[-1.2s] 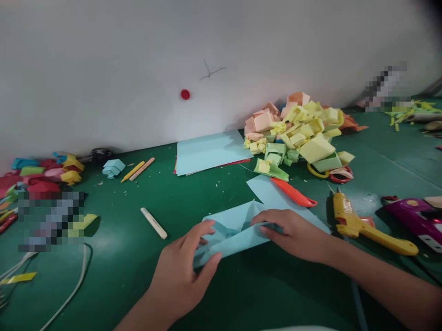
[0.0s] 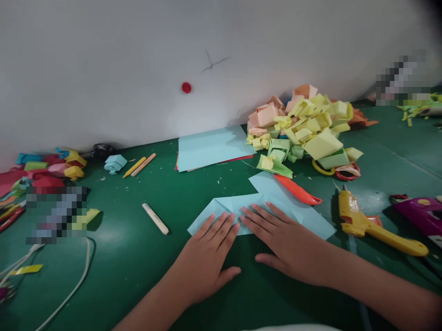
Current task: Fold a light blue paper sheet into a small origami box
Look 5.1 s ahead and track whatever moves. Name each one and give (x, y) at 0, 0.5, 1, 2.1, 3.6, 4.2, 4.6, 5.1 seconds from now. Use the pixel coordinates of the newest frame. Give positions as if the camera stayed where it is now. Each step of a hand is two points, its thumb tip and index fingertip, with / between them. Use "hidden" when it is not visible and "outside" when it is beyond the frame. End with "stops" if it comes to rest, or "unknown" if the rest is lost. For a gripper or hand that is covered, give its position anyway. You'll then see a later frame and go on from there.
creased light blue origami paper: (237, 214) (238, 213) (240, 212) (245, 229) (253, 268) (258, 264) (252, 265) (250, 268)
left hand: (241, 270)/(243, 230) (242, 275)/(247, 235) (224, 266)/(233, 232) (204, 252)/(216, 250) (187, 280)/(222, 267) (209, 264)/(230, 268) (183, 273)/(218, 266) (188, 263)/(205, 269)
right hand: (256, 255)/(241, 222) (254, 256)/(242, 219) (260, 282)/(245, 229) (302, 238)/(281, 237) (310, 250)/(280, 246) (324, 240)/(284, 237) (323, 236)/(289, 238) (320, 237)/(289, 237)

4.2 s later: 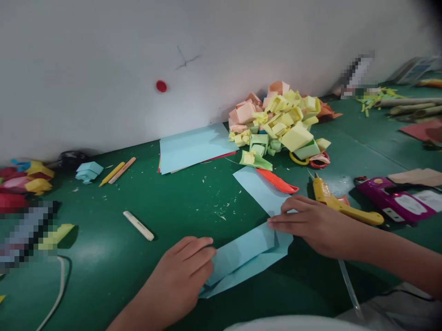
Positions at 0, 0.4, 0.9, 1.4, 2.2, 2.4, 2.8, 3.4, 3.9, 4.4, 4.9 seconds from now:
creased light blue origami paper: (243, 258) (239, 260) (236, 263) (242, 259) (237, 263) (240, 260) (251, 244) (261, 246) (254, 251) (252, 257) (249, 256)
left hand: (195, 266)/(217, 267) (170, 281)/(206, 267) (174, 269)/(192, 273) (200, 259)/(235, 247) (181, 265)/(196, 259) (188, 248)/(196, 250) (204, 204)/(205, 202) (211, 196)/(209, 196) (212, 201)/(207, 198) (219, 198)/(213, 202) (222, 199)/(213, 202)
right hand: (301, 227)/(266, 229) (300, 223)/(272, 230) (297, 224)/(271, 228) (279, 232)/(246, 234) (292, 229)/(269, 226) (279, 237)/(257, 224) (243, 209)/(233, 209) (240, 207)/(231, 204) (240, 209)/(230, 209) (241, 211)/(228, 206) (239, 208)/(239, 212)

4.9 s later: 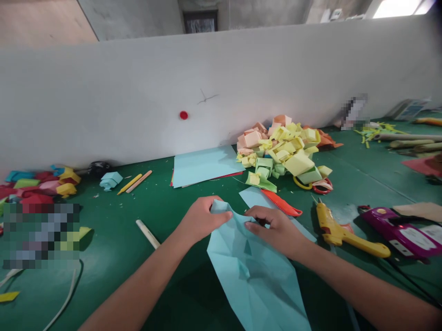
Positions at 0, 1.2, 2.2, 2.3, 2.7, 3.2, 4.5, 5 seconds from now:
creased light blue origami paper: (254, 272) (255, 276) (257, 280) (258, 282) (250, 277) (257, 282) (256, 280) (258, 254)
left hand: (231, 213)/(222, 216) (232, 225)/(232, 222) (234, 237)/(235, 215) (234, 237)/(235, 213) (223, 225)/(225, 203) (235, 238)/(235, 204) (230, 225)/(240, 207) (227, 221)/(223, 219)
right hand: (246, 223)/(246, 228) (246, 234)/(240, 233) (249, 233)/(245, 233) (248, 234)/(243, 235) (250, 233)/(241, 230) (249, 234)/(251, 231) (243, 228)/(251, 228) (254, 210)/(251, 211)

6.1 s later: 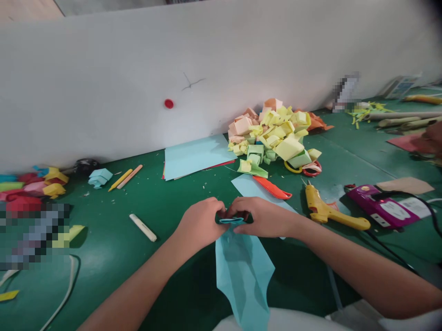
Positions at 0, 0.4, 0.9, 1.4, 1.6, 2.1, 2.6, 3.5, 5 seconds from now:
creased light blue origami paper: (243, 267) (240, 264) (237, 264) (241, 267) (236, 269) (236, 269) (239, 266) (236, 234) (234, 263)
left hand: (224, 224)/(222, 222) (224, 220)/(220, 215) (223, 219)/(223, 210) (223, 220)/(220, 222) (221, 223)/(219, 227) (221, 222)/(215, 228) (222, 221)/(217, 230) (244, 256)/(246, 257) (222, 218)/(225, 213)
right hand: (237, 230)/(230, 224) (237, 221)/(236, 220) (243, 220)/(239, 221) (239, 220)/(230, 216) (238, 221)/(232, 220) (235, 222)/(238, 220) (238, 221)/(239, 220) (241, 212)/(248, 211) (236, 217)/(238, 218)

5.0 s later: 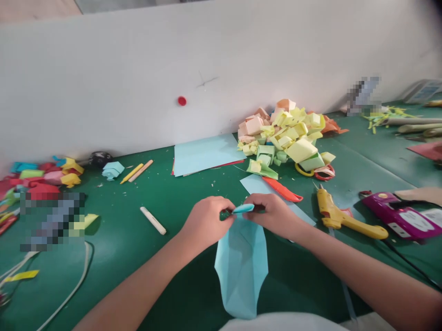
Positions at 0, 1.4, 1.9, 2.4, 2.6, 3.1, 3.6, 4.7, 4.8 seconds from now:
creased light blue origami paper: (242, 259) (230, 266) (228, 264) (227, 264) (229, 264) (236, 268) (238, 270) stops
left hand: (231, 214)/(234, 210) (224, 222)/(237, 229) (225, 222)/(237, 230) (233, 228)/(238, 225) (234, 225)/(236, 221) (231, 222)/(233, 228) (228, 223)/(228, 232) (228, 220)/(235, 227) (227, 217)/(234, 222)
right hand: (245, 214)/(247, 215) (253, 227)/(247, 222) (253, 226)/(245, 222) (252, 226)/(241, 227) (247, 226)/(242, 221) (243, 223)/(241, 223) (245, 224)/(244, 228) (244, 223)/(243, 224) (242, 219)/(239, 216)

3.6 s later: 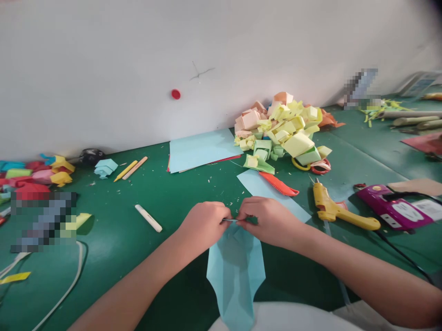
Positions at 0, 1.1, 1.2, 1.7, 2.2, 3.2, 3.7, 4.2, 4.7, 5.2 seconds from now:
creased light blue origami paper: (235, 267) (238, 267) (238, 264) (250, 252) (244, 267) (262, 242) (264, 240) (263, 210) (232, 187) (238, 203)
left hand: (225, 220)/(225, 229) (225, 217)/(231, 224) (224, 214)/(231, 219) (229, 208)/(231, 211) (236, 218)/(247, 215) (222, 209)/(222, 199) (221, 211)/(220, 211) (217, 197)/(214, 206) (219, 205)/(211, 220) (208, 196)/(217, 219)
right hand: (242, 221)/(241, 225) (241, 219)/(240, 220) (239, 216)/(235, 213) (244, 201)/(226, 201) (241, 221)/(225, 212) (243, 195)/(230, 215) (243, 193)/(242, 220) unknown

